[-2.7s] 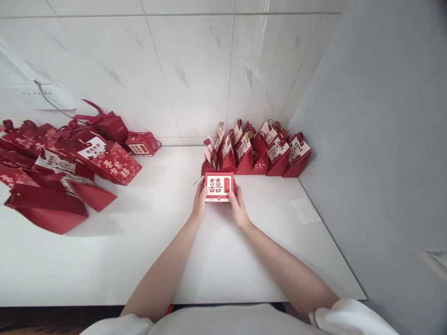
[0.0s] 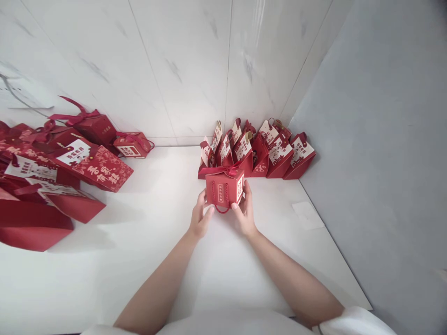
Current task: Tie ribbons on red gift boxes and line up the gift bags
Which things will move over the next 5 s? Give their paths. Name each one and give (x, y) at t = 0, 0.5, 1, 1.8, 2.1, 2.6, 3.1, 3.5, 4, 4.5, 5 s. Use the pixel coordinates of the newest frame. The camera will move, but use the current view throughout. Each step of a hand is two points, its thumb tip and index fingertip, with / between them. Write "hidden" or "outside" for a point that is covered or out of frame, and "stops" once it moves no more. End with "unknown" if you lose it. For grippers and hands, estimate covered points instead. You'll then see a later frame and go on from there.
small red gift box with ribbon bow and cord handles: (225, 188) (212, 189) (206, 186) (211, 188) (216, 189) (217, 192) (220, 201) (220, 201) (218, 205) stops
left hand: (212, 207)/(210, 186) (201, 193)/(206, 185) (194, 190)/(203, 186) (196, 194)/(216, 192) (200, 191)/(219, 194) (210, 208)/(212, 190) (208, 222)/(207, 188) (188, 192)/(183, 205) (177, 188)/(177, 194) (177, 189)/(178, 197) (211, 224)/(209, 193)
right hand: (230, 203)/(245, 181) (223, 207)/(229, 189) (221, 207)/(223, 188) (216, 214)/(237, 185) (220, 208)/(238, 184) (239, 197)/(235, 188) (237, 194)/(241, 191) (252, 201)/(248, 193) (259, 197)/(254, 191) (266, 190)/(258, 187) (225, 229)/(226, 194)

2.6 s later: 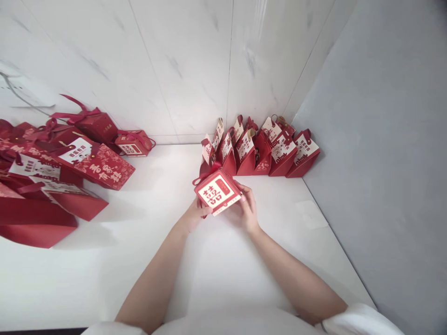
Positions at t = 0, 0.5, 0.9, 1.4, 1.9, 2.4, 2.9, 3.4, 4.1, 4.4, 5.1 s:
small red gift box with ribbon bow and cord handles: (218, 192) (222, 200) (222, 200) (219, 204) (220, 203) (218, 204) (224, 190) stops
left hand: (211, 207)/(214, 189) (209, 222)/(208, 187) (189, 191)/(184, 204) (178, 187)/(178, 193) (178, 188)/(179, 196) (213, 223)/(211, 192) (209, 196)/(214, 194) (208, 196)/(215, 199) (208, 197)/(214, 193) stops
right hand: (240, 196)/(237, 187) (238, 193)/(243, 190) (254, 200)/(250, 192) (261, 197)/(256, 190) (268, 189)/(260, 186) (226, 228)/(227, 193) (238, 199)/(229, 189) stops

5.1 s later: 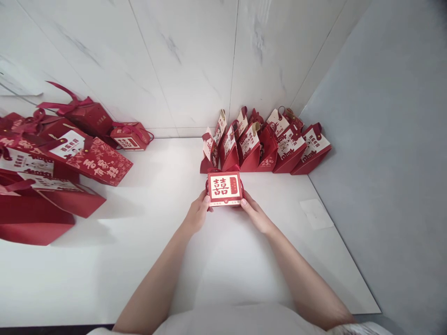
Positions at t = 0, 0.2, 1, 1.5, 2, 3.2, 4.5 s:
small red gift box with ribbon bow and cord handles: (224, 188) (225, 188) (225, 188) (221, 194) (219, 191) (223, 198) (220, 222)
left hand: (208, 195)/(215, 189) (208, 195)/(215, 190) (208, 195)/(215, 191) (215, 208)/(214, 195) (198, 191)/(193, 177) (216, 206)/(217, 185) (231, 245)/(227, 195)
right hand: (240, 198)/(233, 186) (240, 198)/(234, 186) (240, 198)/(234, 186) (232, 220)/(247, 179) (253, 198)/(248, 186) (239, 208)/(238, 190) (260, 186)/(249, 189)

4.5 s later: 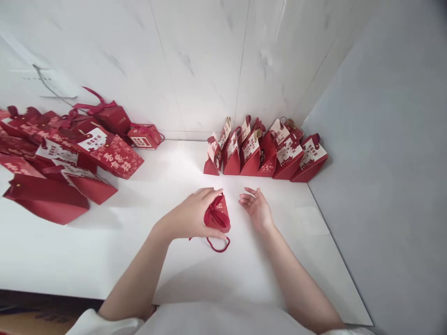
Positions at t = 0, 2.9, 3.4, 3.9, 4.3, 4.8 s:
small red gift box with ribbon bow and cord handles: (145, 137) (145, 137) (145, 137) (145, 136) (159, 142) (176, 173)
right hand: (258, 188)/(247, 190) (239, 206)/(238, 206) (238, 204)/(236, 205) stops

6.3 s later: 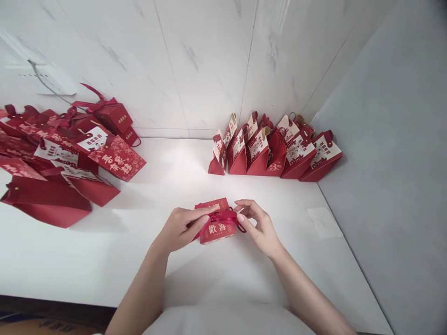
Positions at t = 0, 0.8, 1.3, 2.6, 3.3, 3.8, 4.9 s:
small red gift box with ribbon bow and cord handles: (216, 221) (223, 217) (222, 210) (224, 210) stops
left hand: (205, 218)/(216, 206) (217, 212)/(221, 210) (217, 207)/(217, 203) (197, 224)/(192, 227) (217, 212)/(228, 206) (217, 214)/(229, 207) (213, 207)/(217, 204)
right hand: (239, 214)/(236, 205) (247, 209)/(244, 203) (230, 235)/(222, 235) (213, 240)/(206, 227) (240, 228)/(238, 223) (249, 208)/(245, 208) (236, 220)/(231, 201)

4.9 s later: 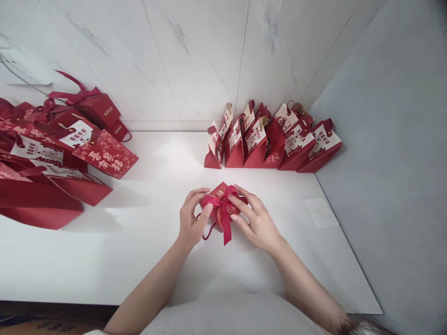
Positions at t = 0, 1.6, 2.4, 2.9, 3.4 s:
small red gift box with ribbon bow and cord handles: (223, 206) (225, 216) (226, 217) (220, 196) (220, 197)
left hand: (210, 203)/(213, 200) (217, 209)/(218, 200) (212, 234)/(217, 197) (205, 217)/(218, 196) (207, 211)/(211, 187)
right hand: (233, 215)/(228, 196) (238, 210)/(229, 197) (243, 222)/(242, 190) (240, 202)/(243, 181) (227, 217)/(239, 181)

